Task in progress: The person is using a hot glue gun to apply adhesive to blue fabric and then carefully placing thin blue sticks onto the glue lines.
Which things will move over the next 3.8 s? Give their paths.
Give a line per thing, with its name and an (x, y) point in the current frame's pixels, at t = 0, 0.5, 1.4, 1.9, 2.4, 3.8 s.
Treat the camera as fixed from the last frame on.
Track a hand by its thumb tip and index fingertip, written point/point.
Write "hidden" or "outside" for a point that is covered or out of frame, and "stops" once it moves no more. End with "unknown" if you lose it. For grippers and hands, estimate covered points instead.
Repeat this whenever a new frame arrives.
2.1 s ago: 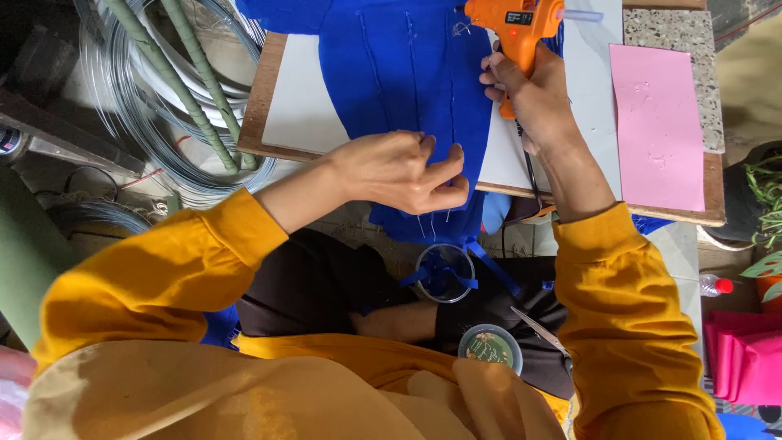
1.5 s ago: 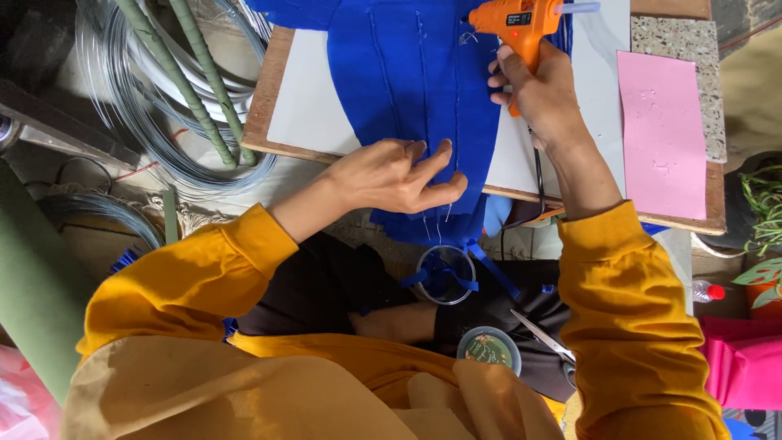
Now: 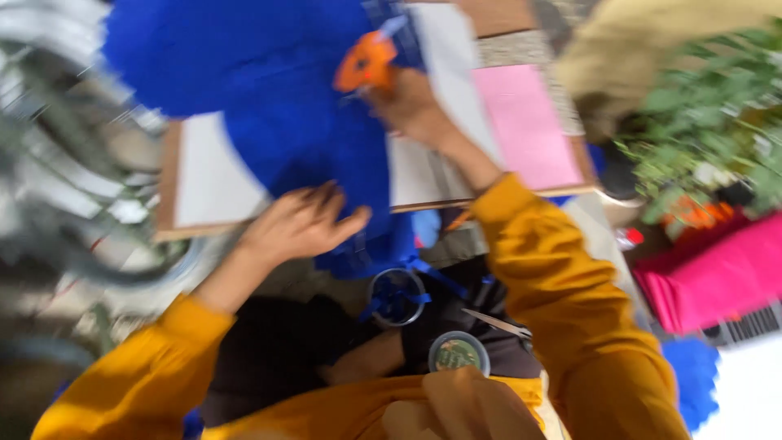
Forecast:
orange hot glue gun: (369, 66) (361, 71) (368, 71) (365, 69) (358, 68) (471, 61)
left hand: (343, 207)/(361, 209) (352, 218)/(364, 208) (355, 208)/(363, 211) (366, 218)/(372, 210) (373, 223)/(372, 212) (370, 210)/(375, 205)
right hand: (367, 90)/(372, 98) (362, 91)/(371, 93) (363, 92)/(377, 105) (361, 95)/(377, 103) (356, 97)/(356, 97) (466, 69)/(440, 78)

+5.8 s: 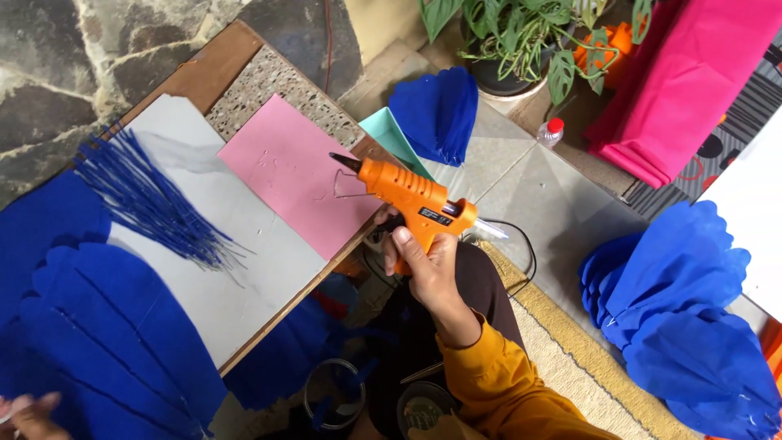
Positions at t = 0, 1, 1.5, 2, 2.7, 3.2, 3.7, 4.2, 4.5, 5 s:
orange hot glue gun: (418, 204) (403, 208) (403, 210) (385, 219) (385, 220) (380, 222) (372, 228) (152, 267) (58, 263) (80, 271)
blue scalloped fabric petal: (112, 342) (112, 342) (112, 342) (112, 342) (125, 353) (124, 352) (121, 353) (95, 345) stops
thin blue wire stick: (156, 336) (156, 336) (156, 336) (156, 336) (170, 309) (178, 298) (179, 299) (119, 321) (120, 334) (122, 330)
right hand: (401, 223)/(388, 211) (377, 240)/(382, 221) (377, 242)/(382, 220) (358, 252)/(369, 228) (358, 252)/(369, 228) (355, 252)/(367, 229) (346, 260)/(359, 235) (140, 308)/(159, 280) (78, 299)/(91, 290) (94, 294)/(116, 285)

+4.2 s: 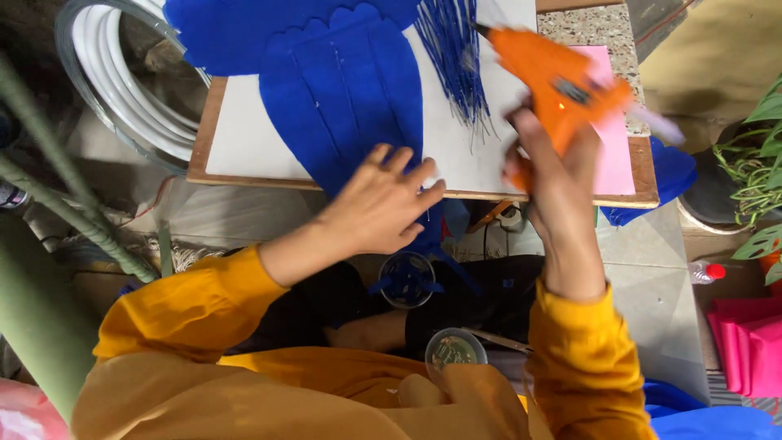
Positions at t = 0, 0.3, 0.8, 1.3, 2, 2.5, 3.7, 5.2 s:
orange hot glue gun: (560, 93) (450, 28) (412, 43) (408, 47) (400, 46) (405, 52) (407, 91) (426, 155)
left hand: (416, 222)/(439, 184) (424, 187)/(418, 181) (405, 173)/(394, 134) (396, 165)/(394, 132) (388, 165)/(385, 131) (384, 166)/(379, 132) (375, 169)/(369, 134) (359, 153)/(369, 140)
right hand: (523, 111)/(528, 105) (430, 63)/(431, 65) (403, 67)/(411, 75) (401, 64)/(413, 61) (396, 63)/(411, 65) (399, 75)/(414, 77) (403, 116)/(423, 123) (428, 181)/(445, 191)

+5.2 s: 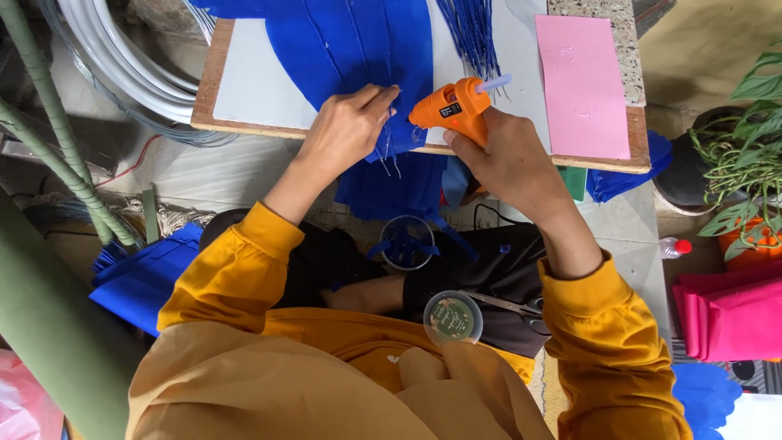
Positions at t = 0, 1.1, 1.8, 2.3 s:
orange hot glue gun: (457, 109) (456, 130) (525, 176) (631, 68)
right hand: (458, 134)/(472, 146) (452, 160)/(475, 165) (522, 193)/(506, 175) (610, 92)/(623, 98)

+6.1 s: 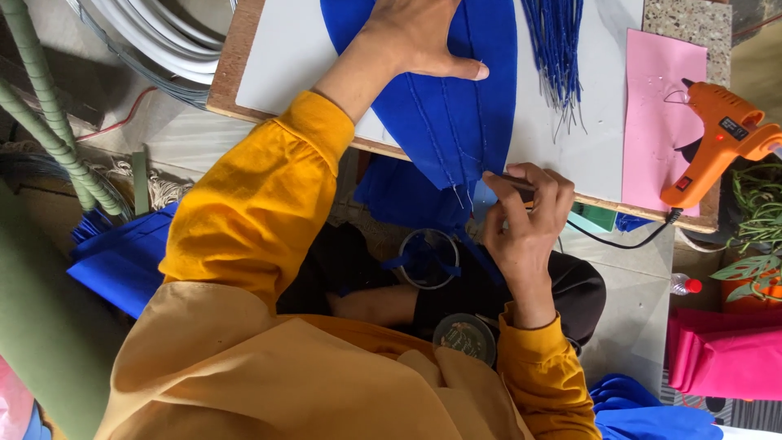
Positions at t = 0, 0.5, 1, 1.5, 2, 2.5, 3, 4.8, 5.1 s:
blue scalloped fabric petal: (437, 81) (437, 81) (437, 81) (437, 81) (437, 81) (437, 81) (437, 81) outside outside
right hand: (520, 201)/(487, 174) (535, 211)/(519, 170) (523, 207)/(489, 168) (555, 146)/(525, 99) (491, 63)/(462, 20) (492, 53)/(466, 11) (528, 67)/outside outside (689, 425)/(761, 432)

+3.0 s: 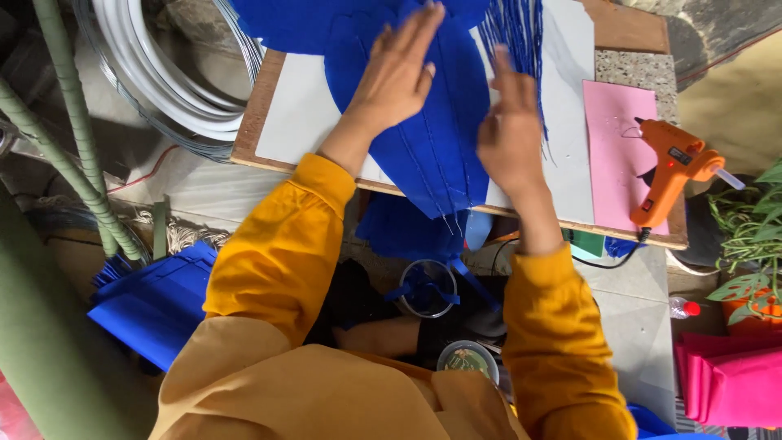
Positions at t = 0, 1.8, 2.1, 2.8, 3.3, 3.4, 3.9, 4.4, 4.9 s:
blue scalloped fabric petal: (413, 108) outside outside (743, 359) (693, 353) (694, 354) (683, 355) outside outside
left hand: (430, 65)/(440, 7) outside (695, 408)/(700, 388) (677, 383)/(682, 370) (648, 349)/(646, 341) (651, 346)/(648, 338) (666, 335)/(664, 329) (646, 321)/(669, 337) (645, 325)/(666, 340)
right hand: (501, 117)/(501, 49) outside (693, 439)/outside (648, 410)/(645, 407) (631, 422)/(627, 419) (637, 427)/(634, 422) (625, 423)/(627, 423) (732, 381)/(742, 380) (720, 369)/(744, 369)

